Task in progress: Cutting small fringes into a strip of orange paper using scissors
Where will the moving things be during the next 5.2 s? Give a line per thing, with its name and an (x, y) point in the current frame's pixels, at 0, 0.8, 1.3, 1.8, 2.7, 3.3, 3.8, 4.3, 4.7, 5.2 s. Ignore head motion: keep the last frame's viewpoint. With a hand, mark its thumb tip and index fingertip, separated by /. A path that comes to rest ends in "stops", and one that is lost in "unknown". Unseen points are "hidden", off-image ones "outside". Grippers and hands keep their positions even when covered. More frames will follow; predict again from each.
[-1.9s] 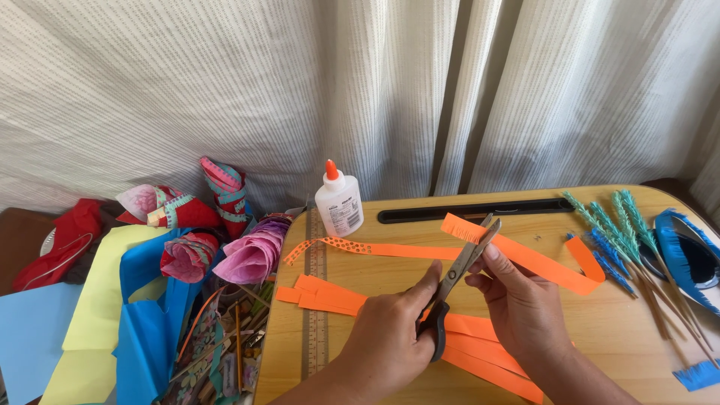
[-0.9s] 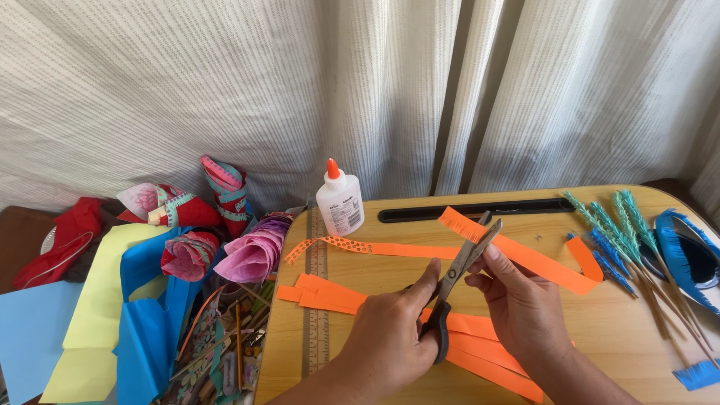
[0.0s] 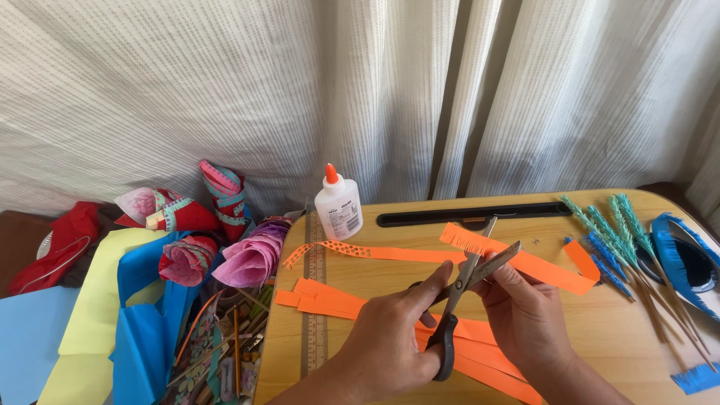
left hand: (438, 344)/(448, 264) (439, 340)/(442, 260) (436, 339)/(441, 263) (437, 344)/(450, 272) (435, 348)/(446, 259) (434, 347)/(445, 259) (435, 346)/(444, 259) (451, 356)/(468, 267) (454, 356)/(476, 275) (439, 344)/(444, 260)
right hand: (496, 261)/(483, 259) (478, 272)/(465, 270) (477, 272)/(462, 267) (480, 271)/(464, 270) (485, 269)/(471, 273) (486, 268)/(472, 273) (486, 269)/(473, 271) (485, 267)/(470, 272) (487, 266)/(474, 277) (484, 267)/(470, 266)

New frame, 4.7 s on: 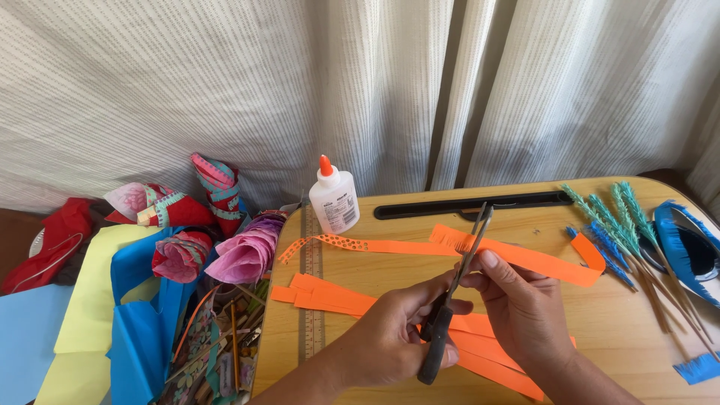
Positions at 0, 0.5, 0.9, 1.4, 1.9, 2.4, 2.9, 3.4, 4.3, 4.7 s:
left hand: (455, 353)/(477, 269) (439, 340)/(444, 253) (439, 337)/(445, 255) (440, 334)/(447, 257) (435, 334)/(449, 261) (434, 333)/(445, 259) (438, 339)/(444, 253) stops

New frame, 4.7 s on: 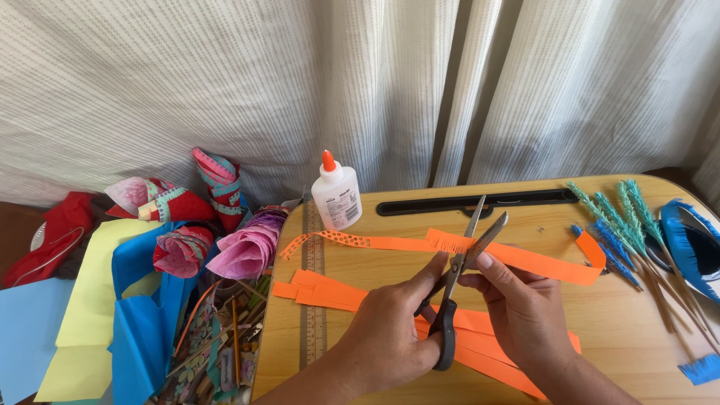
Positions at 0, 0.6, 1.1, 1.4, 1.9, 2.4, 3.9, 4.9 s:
black-handled scissors: (451, 280) (451, 279) (450, 279) (451, 279) (450, 284) (450, 285) (379, 237) (389, 241)
fringed orange paper strip: (523, 260) (524, 260) (524, 260) (524, 260) (540, 252) (552, 257) (505, 269) (504, 272)
left hand: (439, 333)/(445, 251) (438, 331)/(444, 254) (436, 333)/(444, 253) (434, 331)/(444, 253) (453, 342)/(464, 253) (454, 343)/(459, 256) (416, 266)/(404, 228) (424, 275)/(413, 234)
right hand: (483, 259)/(474, 255) (480, 259)/(468, 255) (481, 259)/(471, 259) (482, 260)/(471, 259) (496, 251)/(484, 254) (507, 248)/(502, 251) (467, 262)/(428, 277) (451, 283)/(441, 287)

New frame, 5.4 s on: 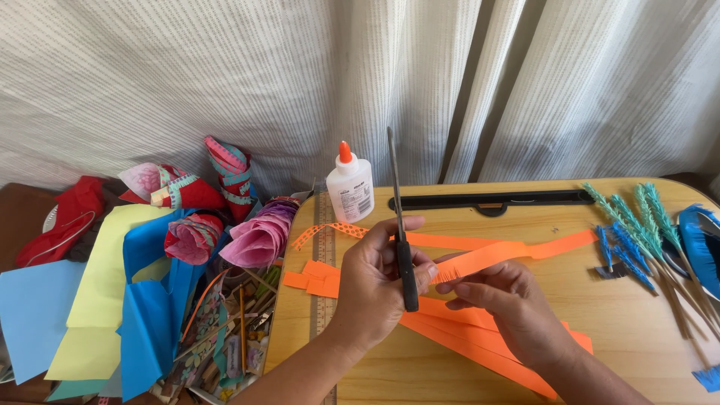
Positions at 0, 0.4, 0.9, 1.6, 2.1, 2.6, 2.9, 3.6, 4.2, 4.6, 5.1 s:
black-handled scissors: (402, 232) (408, 234) (412, 241) (471, 292) (471, 291) (468, 289) (470, 289) (465, 280) (389, 233) (396, 226) (390, 222)
fringed orange paper strip: (512, 250) (517, 264) (532, 251) (559, 251) (550, 260) (551, 254) (556, 255) (570, 246) (520, 271) (535, 317) (531, 298)
left hand: (434, 270)/(424, 227) (437, 272)/(431, 233) (448, 278)/(429, 218) (473, 339)/(475, 271) (476, 340)/(483, 270) (473, 333)/(475, 268) (474, 338)/(482, 270) (476, 334)/(475, 283) (428, 253)/(415, 221) (434, 264)/(426, 224) (427, 258)/(417, 219)
right hand: (458, 289)/(439, 283) (459, 282)/(440, 268) (499, 255)/(492, 257) (524, 247)/(512, 246) (513, 260)/(499, 257) (519, 252)/(506, 253) (519, 251)/(507, 250) (540, 235)/(518, 238) (469, 273)/(458, 288) (489, 293)/(480, 286) (459, 272)/(453, 289)

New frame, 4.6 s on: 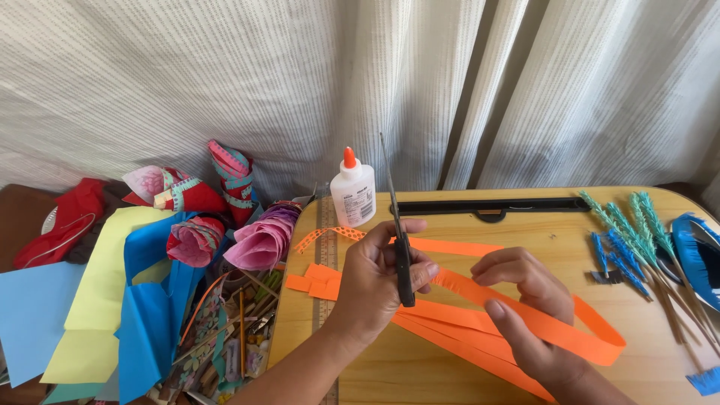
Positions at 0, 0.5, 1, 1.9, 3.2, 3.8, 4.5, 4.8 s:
black-handled scissors: (398, 231) (393, 227) (403, 234) (462, 286) stops
fringed orange paper strip: (533, 321) (530, 302) (549, 277) stops
left hand: (436, 268)/(428, 229) (429, 262)/(419, 224) (441, 272)/(422, 220) (450, 331)/(470, 270) (450, 329)/(467, 271) (451, 327)/(470, 271) (449, 319)/(468, 270) (445, 317)/(462, 267)
right hand: (490, 297)/(481, 290) (460, 276)/(454, 293) (493, 249)/(481, 259) (505, 250)/(485, 258) stops

